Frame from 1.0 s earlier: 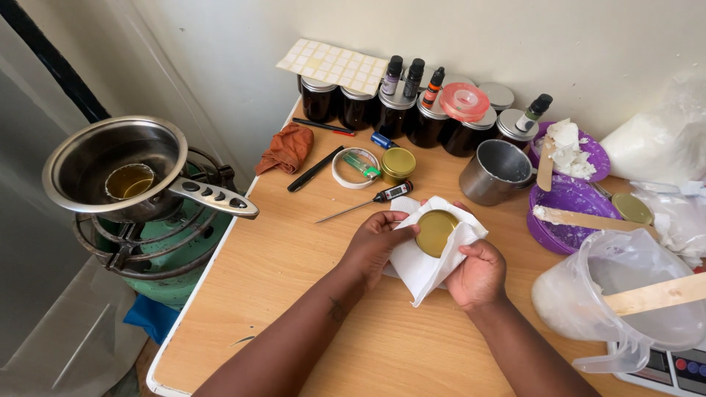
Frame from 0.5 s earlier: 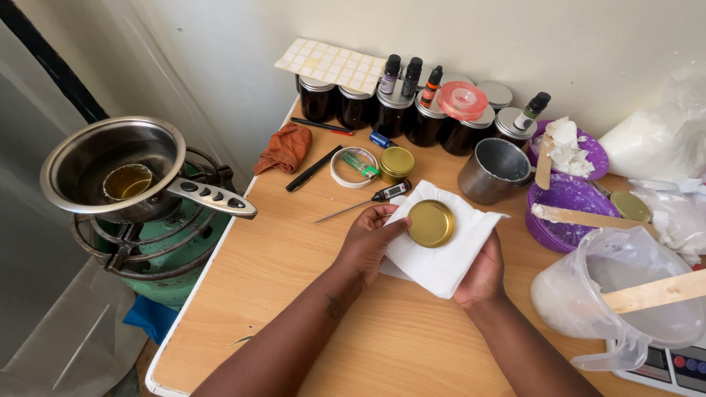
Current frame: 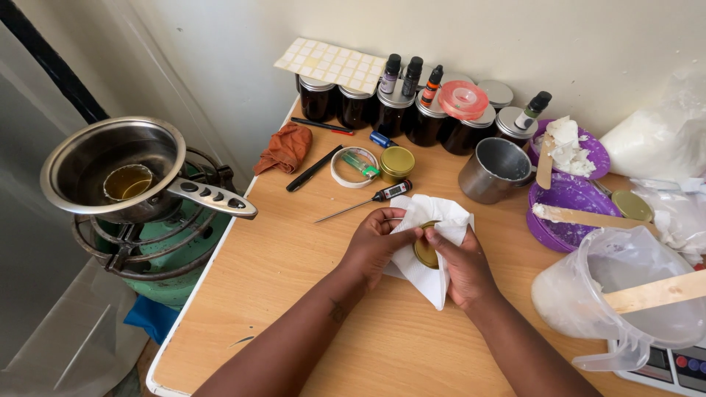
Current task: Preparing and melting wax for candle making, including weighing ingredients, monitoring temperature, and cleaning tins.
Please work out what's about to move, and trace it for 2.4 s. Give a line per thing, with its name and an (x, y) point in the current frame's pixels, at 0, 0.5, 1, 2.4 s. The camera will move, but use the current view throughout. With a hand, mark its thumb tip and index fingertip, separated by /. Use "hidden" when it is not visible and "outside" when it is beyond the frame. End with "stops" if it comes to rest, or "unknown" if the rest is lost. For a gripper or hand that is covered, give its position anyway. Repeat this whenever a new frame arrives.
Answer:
right hand: (425, 234)/(436, 215) (467, 220)/(449, 214) (432, 228)/(439, 203) (418, 234)/(434, 211)

